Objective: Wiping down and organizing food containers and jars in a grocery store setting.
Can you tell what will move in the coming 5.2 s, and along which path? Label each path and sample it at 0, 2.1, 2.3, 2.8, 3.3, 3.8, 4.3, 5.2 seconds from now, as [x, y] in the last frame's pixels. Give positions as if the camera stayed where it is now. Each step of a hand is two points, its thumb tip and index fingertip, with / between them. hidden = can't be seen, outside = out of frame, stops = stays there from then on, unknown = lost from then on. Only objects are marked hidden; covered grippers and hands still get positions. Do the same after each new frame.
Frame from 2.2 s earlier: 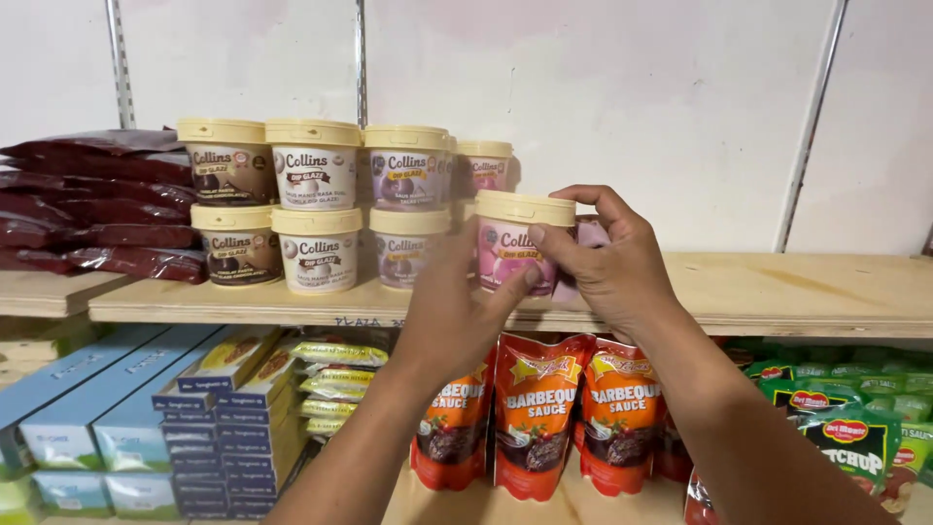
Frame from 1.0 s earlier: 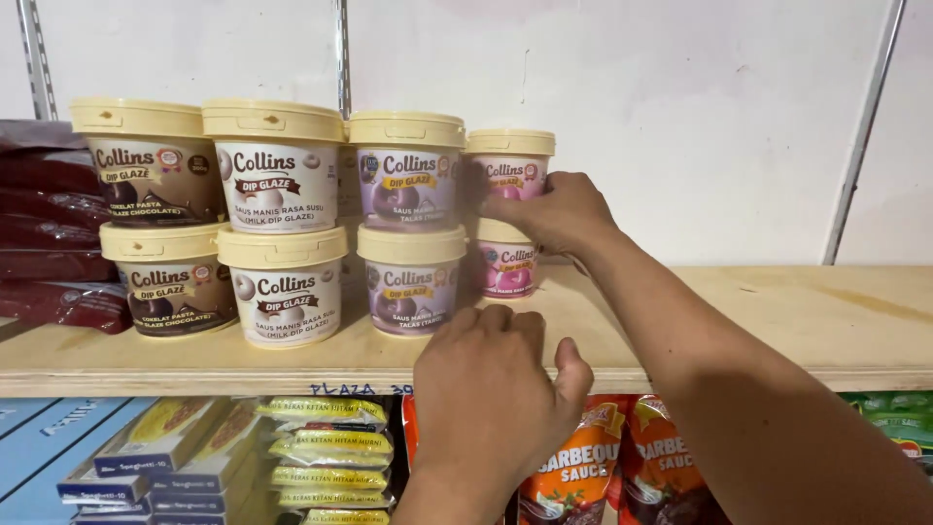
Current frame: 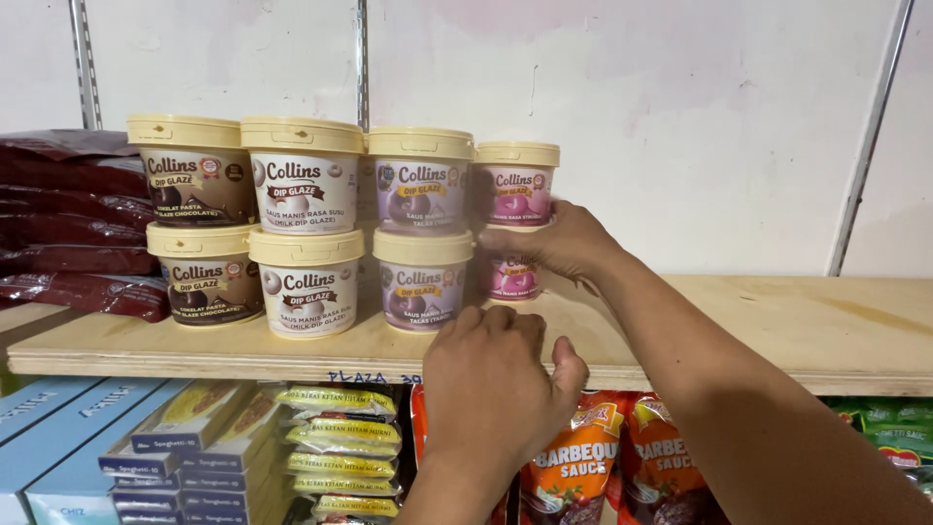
right hand: [489, 240]/[510, 219] outside outside outside outside outside outside outside

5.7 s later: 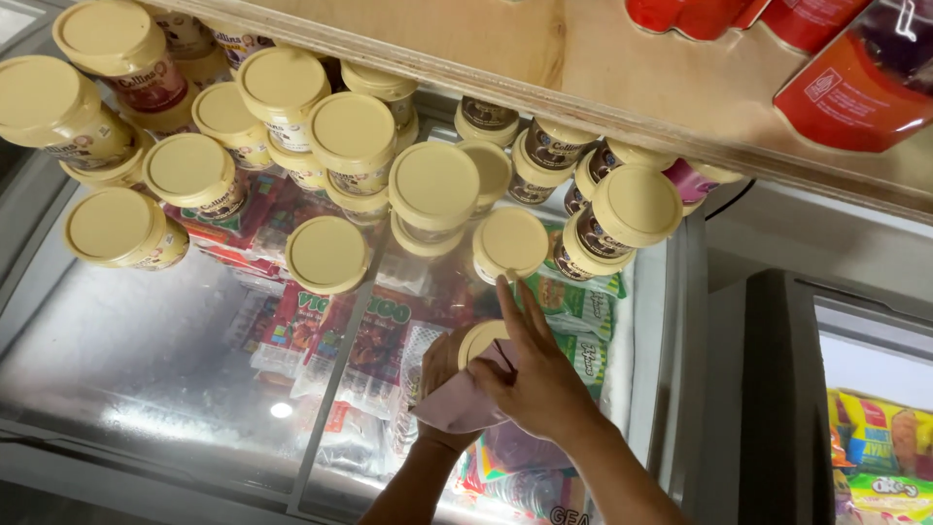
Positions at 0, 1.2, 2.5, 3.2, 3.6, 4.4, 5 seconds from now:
pink Collins glaze tub: [485, 351] [483, 381] hidden hidden [510, 354] [524, 378] [527, 65]
mauve wiping cloth: [466, 398] [468, 346] [468, 345] [464, 379] [451, 387] [575, 383] [688, 251]
left hand: [517, 385]/[494, 339] [509, 384]/[491, 346] [501, 378]/[483, 342] [509, 379]/[494, 342] [499, 373]/[488, 354] [546, 441]/[561, 363] outside
right hand: [473, 375]/[500, 281] [478, 366]/[517, 284] [460, 383]/[489, 308] [472, 396]/[460, 351] [463, 391]/[465, 352] [579, 354]/[560, 325] [649, 151]/outside

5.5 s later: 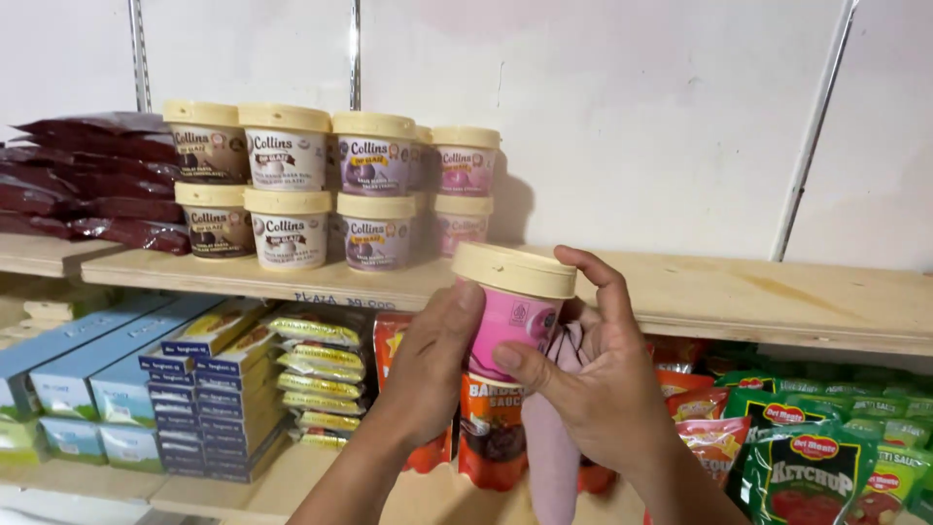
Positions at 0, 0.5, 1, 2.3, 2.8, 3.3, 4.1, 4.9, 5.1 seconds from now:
pink Collins glaze tub: [510, 314] [462, 233] [448, 235] [447, 231] [449, 249] [449, 249] hidden hidden hidden
mauve wiping cloth: [554, 430] [512, 323] [502, 329] [496, 329] [507, 416] outside hidden outside outside
left hand: [466, 290]/[512, 288] [430, 303]/[417, 269] [426, 301]/[408, 266] [427, 300]/[414, 264] [477, 423]/[462, 380] outside outside outside outside
right hand: [502, 353]/[555, 253] [467, 246]/[492, 193] [447, 253]/[491, 190] [431, 260]/[483, 190] [536, 399]/[537, 383] outside outside/[646, 520] outside outside

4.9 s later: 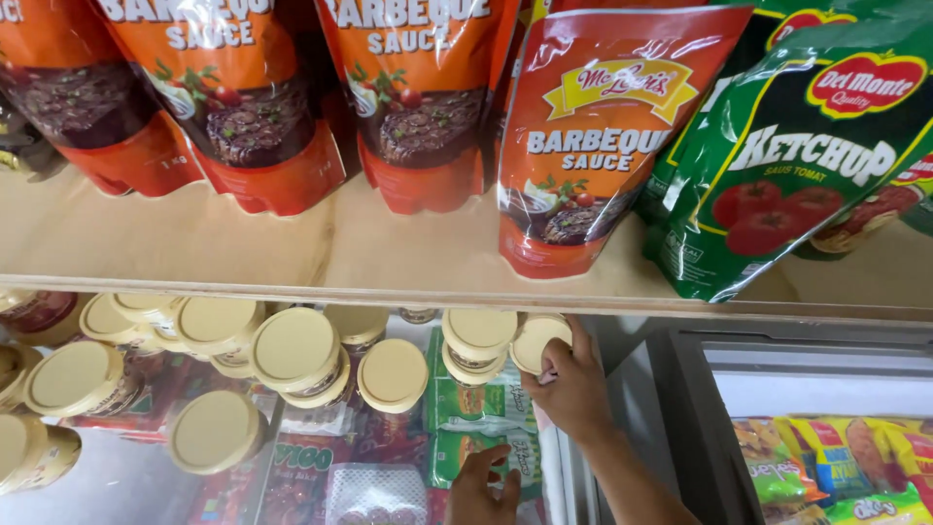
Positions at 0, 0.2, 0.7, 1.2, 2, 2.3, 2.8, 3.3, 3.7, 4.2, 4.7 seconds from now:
pink Collins glaze tub: [541, 347] [541, 390] [483, 443] hidden hidden hidden hidden hidden [497, 460] [481, 461] [490, 459]
mauve wiping cloth: [545, 416] [548, 424] [502, 483] [518, 458] [462, 463] [466, 469] [467, 462] [476, 444] [538, 468] [484, 433] [510, 432]
left hand: [516, 475]/[505, 443] [514, 482]/[481, 425] [484, 499]/[452, 437] [468, 426]/[456, 409] [474, 513]/[441, 452] [504, 473]/[479, 422] [501, 476]/[496, 442] [490, 467]/[481, 428] [513, 477]/[485, 423] [509, 483]/[483, 446] [512, 487]/[475, 441]
right hand: [525, 371]/[552, 365] [512, 418]/[547, 417] [521, 430]/[521, 437] [541, 381]/[538, 366] [449, 458]/[464, 435] [457, 437]/[472, 420] [464, 478]/[460, 440] [460, 496]/[451, 444] [540, 466]/[540, 442] [480, 479]/[480, 443] [520, 433]/[515, 412]

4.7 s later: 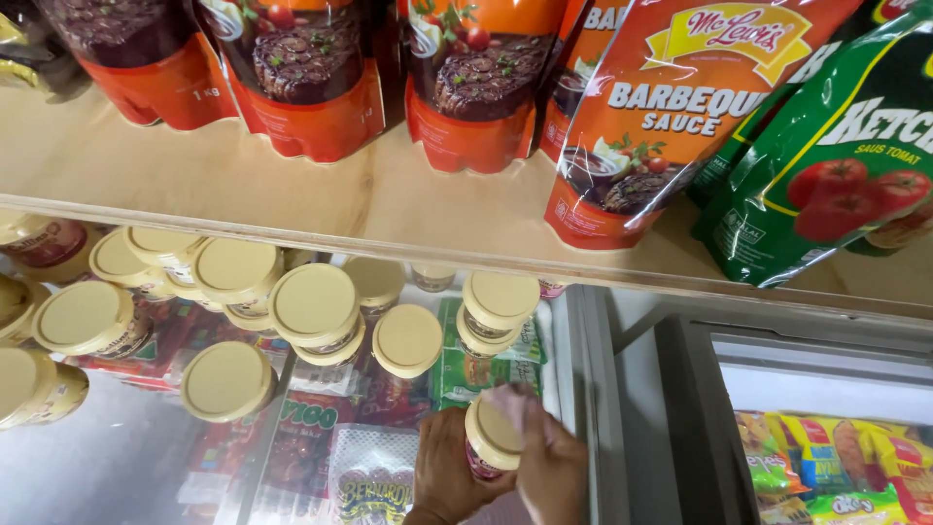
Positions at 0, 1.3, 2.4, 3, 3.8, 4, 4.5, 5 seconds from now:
pink Collins glaze tub: [496, 436] [502, 423] [481, 339] hidden hidden hidden hidden hidden
mauve wiping cloth: [518, 410] [507, 459] [547, 383] hidden hidden hidden hidden hidden
left hand: [516, 464]/[481, 417] [512, 460]/[491, 415] [467, 385]/[472, 293] unknown
right hand: [528, 410]/[523, 390] [500, 464]/[517, 415] [498, 384]/[552, 314] unknown

